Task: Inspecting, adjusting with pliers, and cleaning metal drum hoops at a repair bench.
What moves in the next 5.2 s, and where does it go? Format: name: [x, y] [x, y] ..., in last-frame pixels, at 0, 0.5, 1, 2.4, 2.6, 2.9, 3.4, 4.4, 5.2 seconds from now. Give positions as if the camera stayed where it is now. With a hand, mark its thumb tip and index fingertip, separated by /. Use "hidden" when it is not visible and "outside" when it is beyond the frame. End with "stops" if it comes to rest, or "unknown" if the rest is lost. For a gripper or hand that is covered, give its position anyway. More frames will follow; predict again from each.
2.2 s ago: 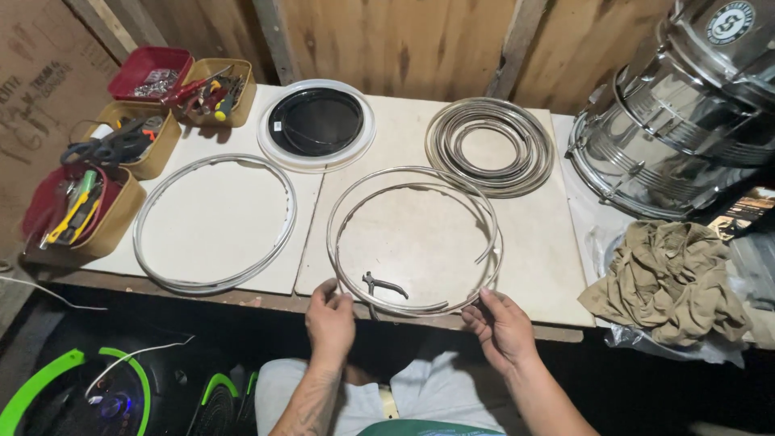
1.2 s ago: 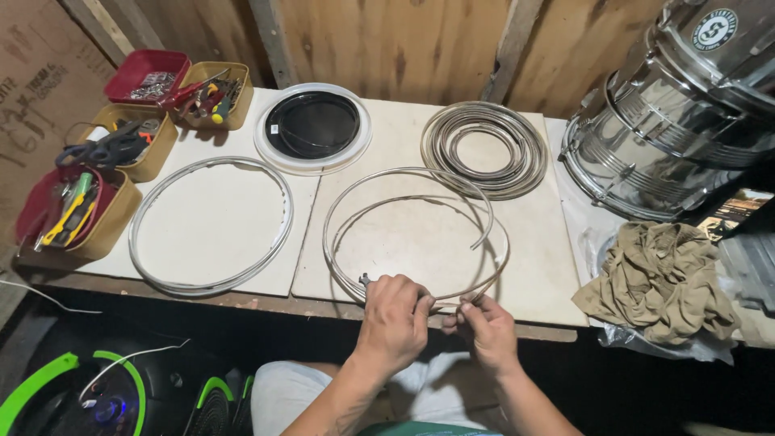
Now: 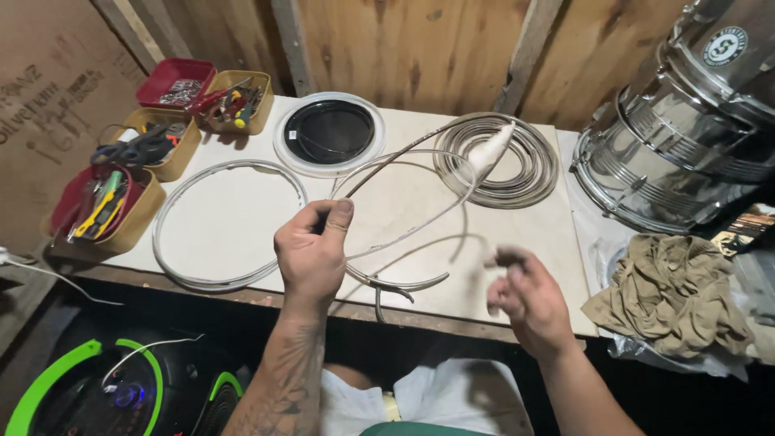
silver split metal hoop: [400, 220] [400, 220] [400, 220] [400, 220] [400, 220] [400, 220] [400, 220] [405, 226] [413, 254]
dark brown wire ring: [418, 188] [462, 248] [484, 248] [240, 143] [230, 150] [174, 173] [80, 202] [338, 148] [431, 251]
copper wire ring with white scraps: [426, 190] [468, 252] [514, 265] hidden [606, 220] [479, 114] [366, 92] [330, 135] [330, 135]
left hand: [345, 203]/[347, 210] [402, 249]/[400, 253] [448, 214]/[446, 223] [142, 195]/[168, 206] [115, 214]/[145, 221] [52, 256]/[84, 258] outside/[31, 308] [280, 184]/[281, 187] [407, 318]/[421, 305]
right hand: [511, 271]/[499, 253] [556, 226]/[536, 214] [603, 253]/[580, 267] unknown

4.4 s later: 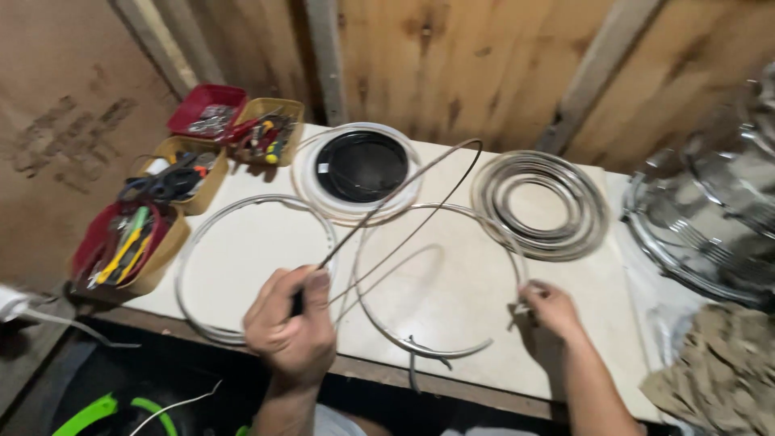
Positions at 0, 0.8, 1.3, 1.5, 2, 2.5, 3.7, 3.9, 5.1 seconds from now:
silver split metal hoop: [438, 279] [445, 311] stops
dark brown wire ring: [387, 230] [480, 332] [449, 317] stops
left hand: [321, 274]/[321, 274] [453, 417]/[467, 397] [400, 389]/[419, 381] [386, 387]/[412, 375] [400, 394]/[418, 379] [410, 387]/[422, 376] [413, 375]/[423, 365] [406, 375]/[415, 366] [409, 393]/[431, 378]
right hand: [517, 288]/[527, 292] [527, 335]/[526, 328] [522, 338]/[517, 337] [522, 337]/[514, 333] [523, 338]/[516, 331] [526, 337]/[519, 329] [527, 336]/[520, 331] [527, 339]/[519, 332] [521, 332]/[519, 340]

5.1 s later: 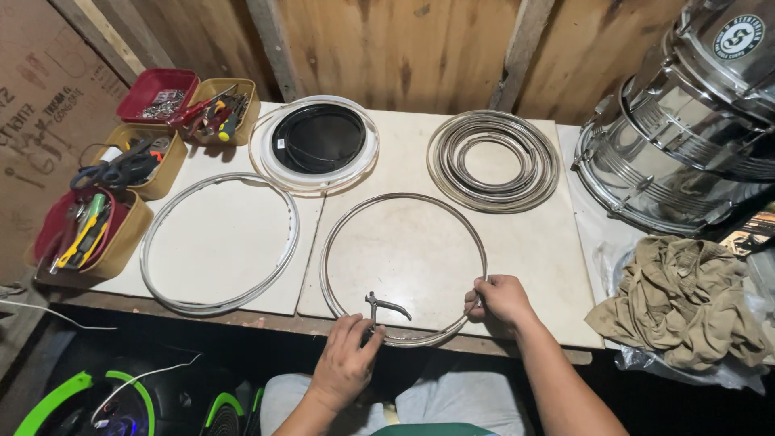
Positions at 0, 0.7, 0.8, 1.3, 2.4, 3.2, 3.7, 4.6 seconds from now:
dark brown wire ring: [406, 268] [404, 267] [404, 269] [405, 272] [405, 277] [404, 280] stops
left hand: [365, 342]/[383, 326] [349, 291]/[323, 271] [339, 277]/[313, 263] [326, 254]/[322, 259] [322, 264]/[317, 267] [325, 268]/[326, 271] [320, 279]/[319, 283] [316, 264]/[321, 271]

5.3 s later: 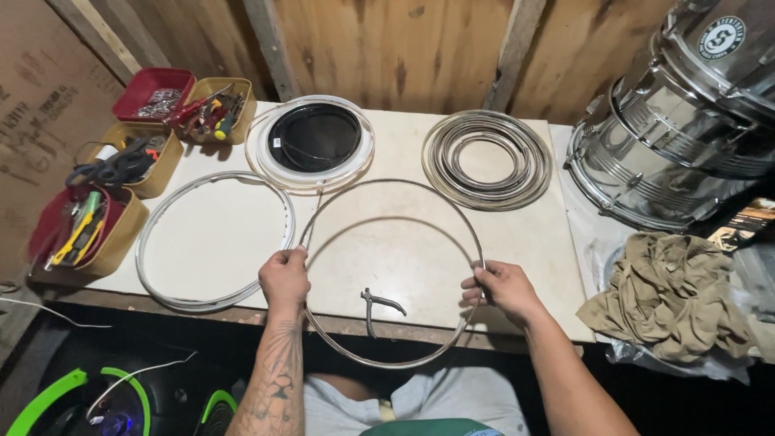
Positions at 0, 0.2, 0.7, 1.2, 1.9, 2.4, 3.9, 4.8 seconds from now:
silver split metal hoop: [392, 274] [390, 271] [385, 266] [378, 269] [370, 267] [371, 264] [420, 242] [400, 276]
dark brown wire ring: [392, 274] [390, 271] [385, 266] [378, 269] [371, 268] [372, 266] [425, 247] [419, 278]
left hand: [299, 250]/[302, 257] [300, 249]/[300, 257] [290, 250]/[289, 257] [277, 245]/[278, 253] [266, 251]/[266, 257] [267, 256]/[266, 262] [312, 208]/[318, 215] [346, 199]/[350, 207]
right hand: [474, 270]/[469, 269] [474, 266]/[469, 264] [475, 258]/[467, 253] [458, 289]/[466, 275] [474, 279]/[462, 262] [470, 288]/[465, 254] [546, 216]/[529, 211] [499, 209]/[505, 180]

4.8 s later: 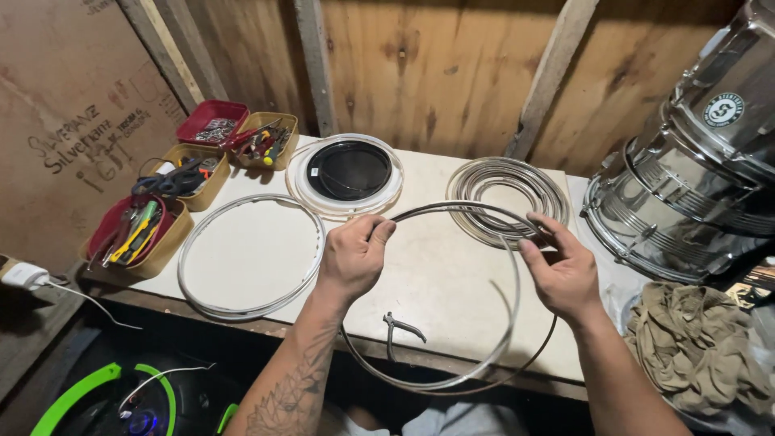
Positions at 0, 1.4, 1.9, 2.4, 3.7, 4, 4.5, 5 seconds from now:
silver split metal hoop: [430, 297] [435, 314] [436, 326] [439, 324] [441, 269] [438, 273] [446, 281] [462, 304]
dark brown wire ring: [448, 300] [456, 320] [456, 331] [457, 329] [441, 269] [438, 273] [446, 281] [462, 306]
left hand: [388, 222]/[390, 229] [410, 247]/[403, 243] [419, 245]/[420, 249] [417, 247]/[418, 252] [346, 232]/[350, 240] [345, 235]/[349, 243] [351, 237]/[354, 247] [382, 249]/[382, 258]
right hand: [524, 243]/[530, 218] [493, 250]/[500, 240] [497, 254]/[496, 242] [498, 263]/[499, 252] [541, 292]/[540, 272] [534, 296]/[531, 282] [541, 265]/[532, 250] [522, 239]/[514, 230]

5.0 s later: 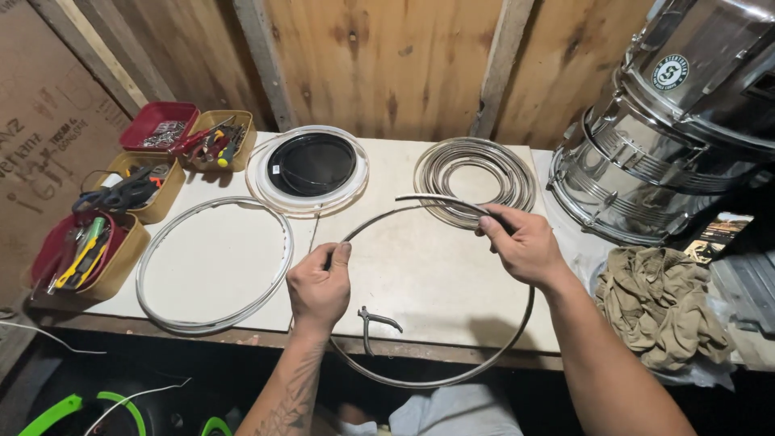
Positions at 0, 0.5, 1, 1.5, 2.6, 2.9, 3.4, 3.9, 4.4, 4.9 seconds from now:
silver split metal hoop: [430, 291] [432, 299] [430, 305] [428, 306] [420, 267] [417, 250] [438, 218] [481, 157] [478, 179] [475, 183]
dark brown wire ring: [430, 293] [432, 299] [430, 305] [428, 306] [420, 267] [417, 250] [438, 218] [481, 157] [478, 179] [475, 183]
left hand: [344, 244]/[345, 253] [354, 246]/[355, 256] [364, 246]/[363, 258] [365, 249]/[365, 263] [322, 241]/[330, 248] [319, 243]/[327, 245] [358, 269]/[358, 255] [375, 294]/[374, 286] [335, 308]/[334, 304] [336, 307]/[335, 299]
right hand: [484, 219]/[476, 211] [484, 221]/[476, 228] [452, 226]/[442, 215] [446, 230]/[444, 229] [505, 229]/[499, 213] [510, 276]/[503, 262] [519, 260]/[515, 249] [529, 218]/[530, 212] [507, 217]/[510, 212] [524, 229]/[528, 228]

